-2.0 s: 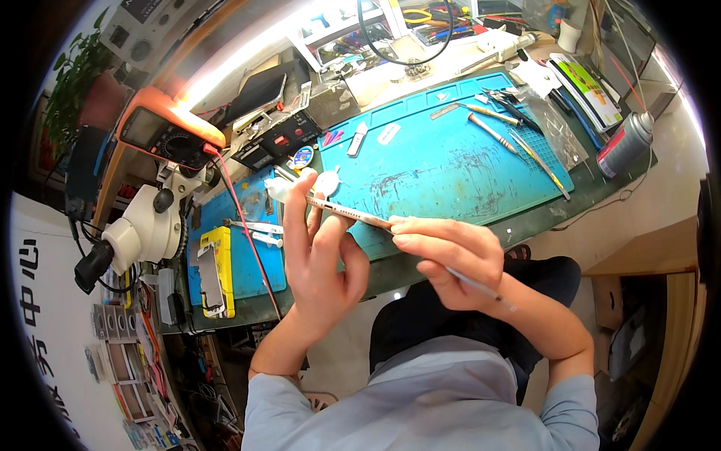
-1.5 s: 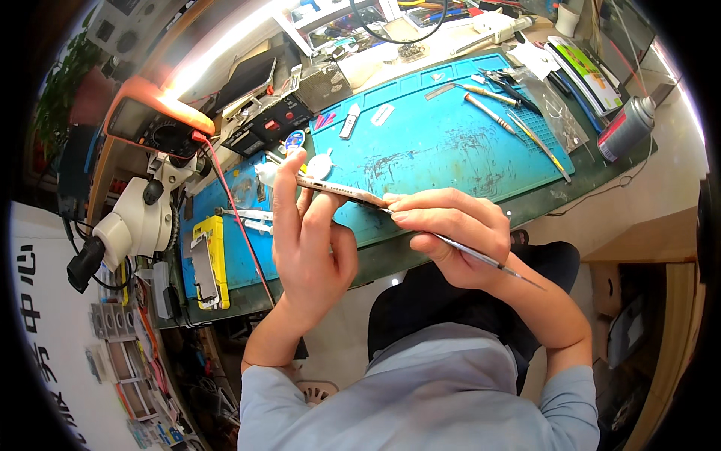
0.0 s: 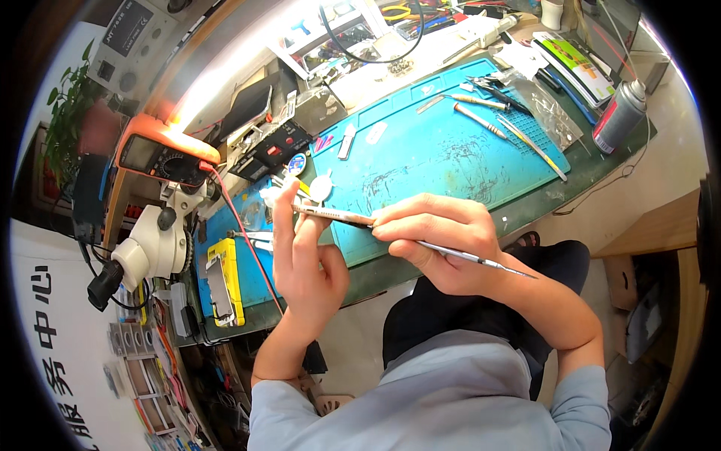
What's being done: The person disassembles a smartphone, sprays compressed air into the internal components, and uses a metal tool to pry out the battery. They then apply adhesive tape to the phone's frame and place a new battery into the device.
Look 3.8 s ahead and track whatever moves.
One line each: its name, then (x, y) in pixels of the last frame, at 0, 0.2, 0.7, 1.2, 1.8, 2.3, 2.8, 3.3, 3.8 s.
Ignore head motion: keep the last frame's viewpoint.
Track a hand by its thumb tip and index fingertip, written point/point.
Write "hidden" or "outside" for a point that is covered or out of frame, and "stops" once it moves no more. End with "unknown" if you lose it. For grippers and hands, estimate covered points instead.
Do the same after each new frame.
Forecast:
opened gold smartphone housing: (335, 214) (333, 220) (334, 220) (335, 224) (333, 214) (361, 186) (361, 176) (352, 178) (358, 179)
black phone battery: hidden hidden hidden hidden hidden (369, 195) (369, 186) (357, 182) (363, 184)
flat metal pry tool: (456, 254) (454, 253) (451, 247) (458, 250) (453, 263) (470, 204) (457, 140) (460, 200) (437, 212)
left hand: (311, 241)/(317, 206) (311, 245)/(316, 211) (312, 247)/(317, 213) (311, 250)/(315, 218) (322, 240)/(327, 202) (346, 190)/(340, 173) (356, 164)/(341, 143) (362, 148)/(309, 140) (362, 144)/(305, 138)
right hand: (390, 246)/(388, 232) (388, 248)/(387, 235) (391, 244)/(388, 236) (390, 249)/(390, 241) (385, 251)/(380, 239) (412, 198)/(412, 192) (414, 148)/(404, 159) (402, 194)/(401, 185) (386, 194)/(387, 184)

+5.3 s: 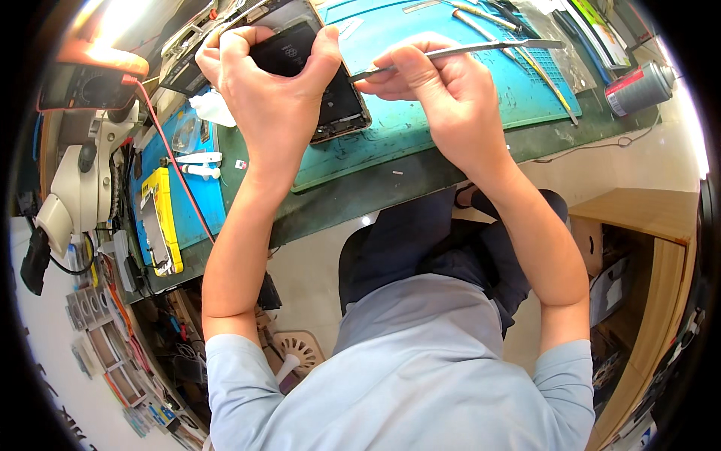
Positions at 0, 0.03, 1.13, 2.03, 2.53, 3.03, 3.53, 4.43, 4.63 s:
opened gold smartphone housing: (324, 81) (325, 81) (305, 77) (308, 80) (306, 82) (304, 81) (296, 83) (290, 89) (291, 91)
black phone battery: (297, 59) (298, 59) (305, 84) (308, 87) (307, 89) (305, 89) (298, 95) (289, 101) (292, 107)
flat metal pry tool: (456, 51) (457, 50) (449, 54) (444, 42) (437, 37) (438, 42) (439, 50) (432, 47) (444, 86)
left hand: (338, 39)/(269, 38) (339, 40)/(269, 39) (308, 33)/(252, 40) (307, 32)/(251, 39) (303, 36)/(253, 42) (301, 39)/(251, 44) (282, 44)/(244, 51) (272, 52)/(237, 55) (277, 54)/(235, 57)
right hand: (399, 49)/(379, 67) (399, 50)/(380, 68) (373, 59)/(362, 69) (369, 54)/(362, 68) (371, 53)/(357, 67) (361, 64)/(358, 72) (349, 79)/(351, 77) (353, 76)/(349, 79) (352, 98)/(353, 94)

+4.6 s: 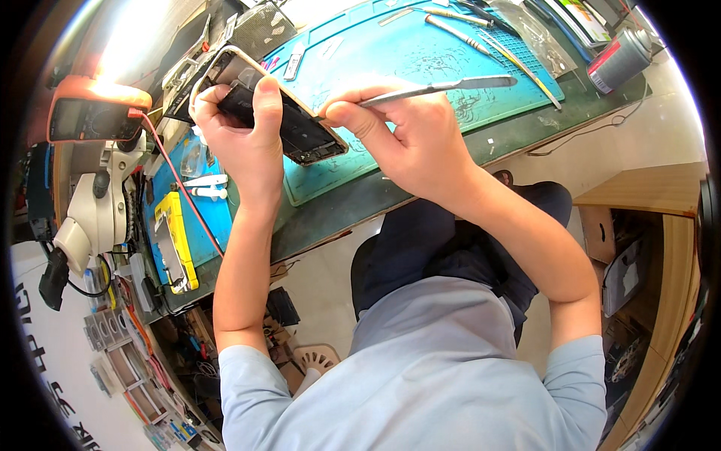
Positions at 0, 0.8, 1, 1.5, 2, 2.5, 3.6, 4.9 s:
opened gold smartphone housing: (284, 113) (258, 169) (259, 177) (272, 182) (272, 181) (271, 177) (272, 166) (364, 86)
black phone battery: (286, 127) (234, 194) (246, 206) (275, 215) (277, 216) (270, 210) (275, 208) (332, 134)
flat metal pry tool: (417, 91) (413, 225) (419, 219) (434, 218) (435, 214) (433, 207) (423, 168) (453, 76)
left hand: (266, 81)/(230, 87) (260, 174)/(182, 136) (276, 199)/(195, 143) (309, 227)/(220, 149) (308, 226)/(228, 144) (307, 212)/(223, 144) (302, 197)/(245, 183) (351, 153)/(312, 69)
right hand: (334, 115)/(336, 111) (342, 208)/(338, 183) (353, 209)/(345, 190) (366, 212)/(357, 193) (366, 212)/(358, 193) (364, 202)/(364, 189) (358, 180)/(351, 173) (362, 150)/(342, 44)

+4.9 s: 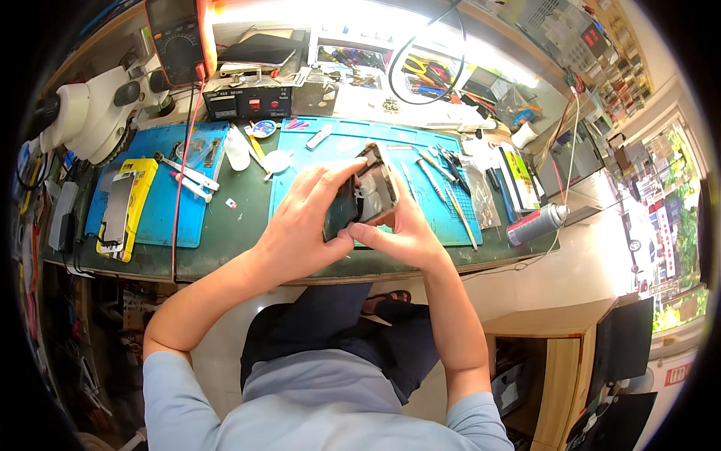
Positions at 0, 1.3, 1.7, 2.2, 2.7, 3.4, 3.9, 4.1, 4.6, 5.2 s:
opened gold smartphone housing: (373, 189) (420, 272) (366, 211) (362, 220) stops
black phone battery: (341, 209) (250, 168) (281, 193) (340, 240) (348, 272) (347, 283) (368, 300) (382, 311) (396, 317) (393, 314)
left hand: (341, 227)/(360, 164) (243, 164)/(251, 126) (278, 187)/(286, 159) (349, 247)/(357, 214) (329, 259)/(331, 252) (323, 285)/(334, 284) (354, 327)/(360, 306) (363, 341)/(376, 324) unknown
right hand: (352, 229)/(372, 153) (398, 293)/(455, 244) (374, 223)/(374, 213) (355, 266)/(352, 250) (363, 286)/(370, 276) (379, 286)/(373, 267) (394, 284)/(391, 263) (404, 286)/(395, 272) (418, 290)/(401, 284) (414, 285)/(396, 281)

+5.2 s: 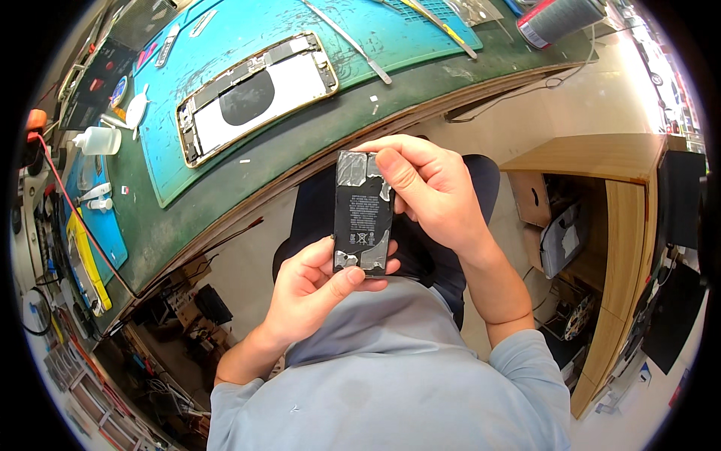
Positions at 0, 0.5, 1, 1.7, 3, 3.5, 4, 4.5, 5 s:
black phone battery: (364, 213) (360, 217) (358, 219) (357, 222) (343, 235) (350, 253) (354, 253) (355, 259) (348, 255)
right hand: (378, 154)/(354, 155) (373, 158)/(350, 159) (378, 157)/(348, 160) (381, 167)/(354, 178) (362, 225)/(367, 219) (371, 228)/(379, 222) (374, 228)/(388, 205) (391, 203)/(381, 179) (411, 181)/(403, 165)

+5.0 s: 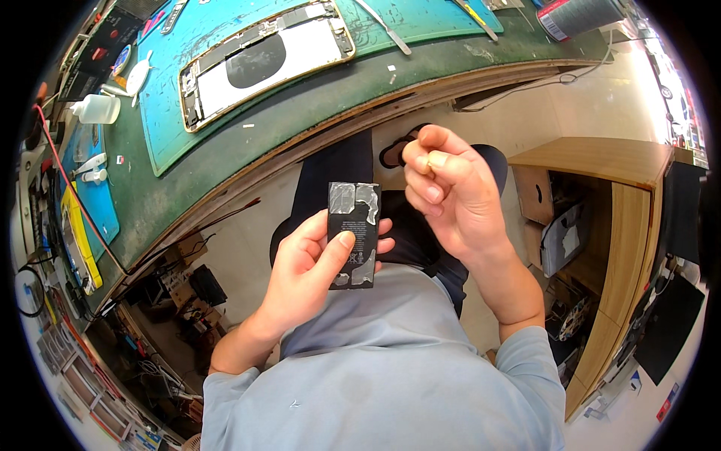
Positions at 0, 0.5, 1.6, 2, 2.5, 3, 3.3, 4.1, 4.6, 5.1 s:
black phone battery: (353, 235) (352, 228) (331, 241) (259, 267) (207, 219) hidden hidden hidden hidden hidden
flat metal pry tool: (384, 25) (384, 25) (384, 25) (384, 25) (384, 25) (384, 25) (384, 25) outside outside (356, 0)
left hand: (349, 232)/(368, 209) (350, 227)/(366, 204) (310, 236)/(311, 220) (255, 272)/(263, 262) (207, 218)/(213, 217) (256, 220)/(267, 225) (258, 248)/(254, 242) (246, 141)/(172, 55) (244, 137)/(163, 59) (247, 134)/(172, 57)
right hand: (425, 159)/(418, 141) (393, 185)/(397, 166) (330, 224)/(339, 226) (261, 264)/(272, 262) (311, 239)/(309, 233) (323, 232)/(322, 224) (333, 70)/outside (387, 28)/outside (400, 28)/(406, 15) (427, 9)/(429, 3)

